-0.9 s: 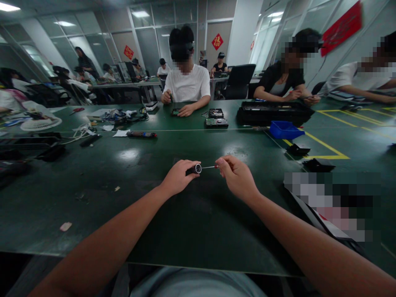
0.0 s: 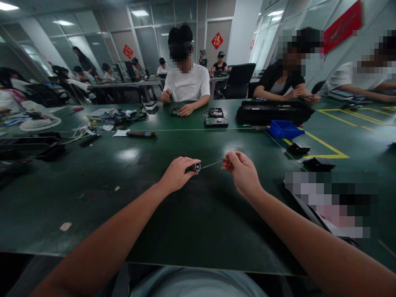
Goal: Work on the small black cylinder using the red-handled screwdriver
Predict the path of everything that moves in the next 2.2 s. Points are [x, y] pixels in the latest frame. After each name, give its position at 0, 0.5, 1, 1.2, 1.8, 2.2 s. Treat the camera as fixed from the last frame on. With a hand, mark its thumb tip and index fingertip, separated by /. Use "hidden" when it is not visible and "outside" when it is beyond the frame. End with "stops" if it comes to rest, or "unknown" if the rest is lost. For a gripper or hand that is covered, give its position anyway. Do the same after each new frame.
small round metal insert: hidden [199, 167] [202, 170] [201, 176] stops
left hand: [197, 171]/[201, 161] [196, 172]/[201, 162] [197, 174]/[200, 162] [196, 170]/[198, 160] [198, 168]/[198, 168] [204, 180]/[202, 175]

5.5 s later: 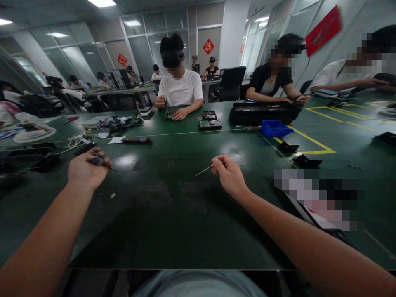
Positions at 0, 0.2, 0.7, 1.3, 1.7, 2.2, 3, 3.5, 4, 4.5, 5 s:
small black cylinder: [98, 160] [146, 159] [194, 185] [186, 171] [186, 169] [186, 171] stops
left hand: [100, 156]/[98, 152] [146, 158]/[150, 150] [196, 191]/[204, 180] [190, 175]/[191, 164] [190, 174]/[192, 163] [191, 174]/[192, 164] [192, 177]/[194, 165] stops
right hand: [213, 158]/[212, 164] [215, 157]/[212, 163] [215, 158]/[212, 159] [215, 156]/[212, 159] [214, 158]/[212, 161] [215, 159]/[212, 162] [206, 163]/[211, 170] [210, 162]/[206, 167] [210, 162]/[210, 162] [217, 154]/[215, 159] [213, 160]/[211, 163]

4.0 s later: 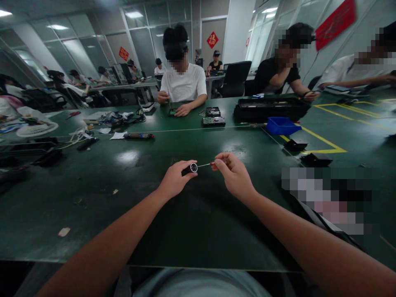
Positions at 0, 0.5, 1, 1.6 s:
small round metal insert: hidden [196, 169] [196, 170] [200, 179]
right hand: [216, 160]/[215, 160] [223, 151]/[221, 157] [219, 158]/[216, 160] [219, 158]/[216, 161]

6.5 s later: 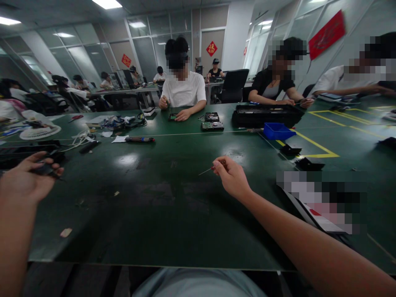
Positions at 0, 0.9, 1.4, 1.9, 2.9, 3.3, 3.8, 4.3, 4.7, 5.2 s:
small black cylinder: [43, 170] [184, 168] [192, 176] [190, 172] [189, 173] [189, 172] [190, 173] [190, 173] stops
left hand: [50, 164]/[48, 160] [186, 171]/[193, 161] [194, 181]/[201, 172] [193, 176]/[197, 166] [193, 177]/[197, 166] [193, 177]/[196, 165] [194, 177]/[197, 166] [194, 177]/[198, 167] [196, 178]/[201, 168] [196, 179]/[201, 168]
right hand: [215, 162]/[213, 166] [214, 162]/[213, 165] [212, 164]/[213, 170] [215, 163]/[212, 162] [210, 165]/[215, 172] [210, 168]/[209, 167] [212, 165]/[207, 168] [214, 165]/[213, 164] [222, 154]/[217, 161] [220, 157]/[217, 160]

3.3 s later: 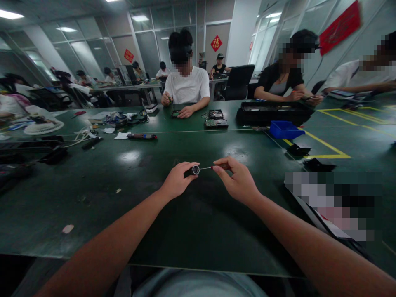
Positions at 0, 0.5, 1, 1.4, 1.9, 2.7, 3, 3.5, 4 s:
left hand: [196, 175]/[199, 164] [196, 176]/[200, 165] [197, 176]/[201, 165] [198, 177]/[204, 166] [199, 178]/[204, 167] [198, 178]/[201, 167] [194, 170]/[195, 160] [200, 176]/[200, 172] [201, 179]/[200, 177]
right hand: [214, 167]/[213, 166] [216, 164]/[211, 167] [219, 164]/[217, 163] [227, 153]/[221, 159] [225, 156]/[221, 159] [225, 159]/[222, 161] stops

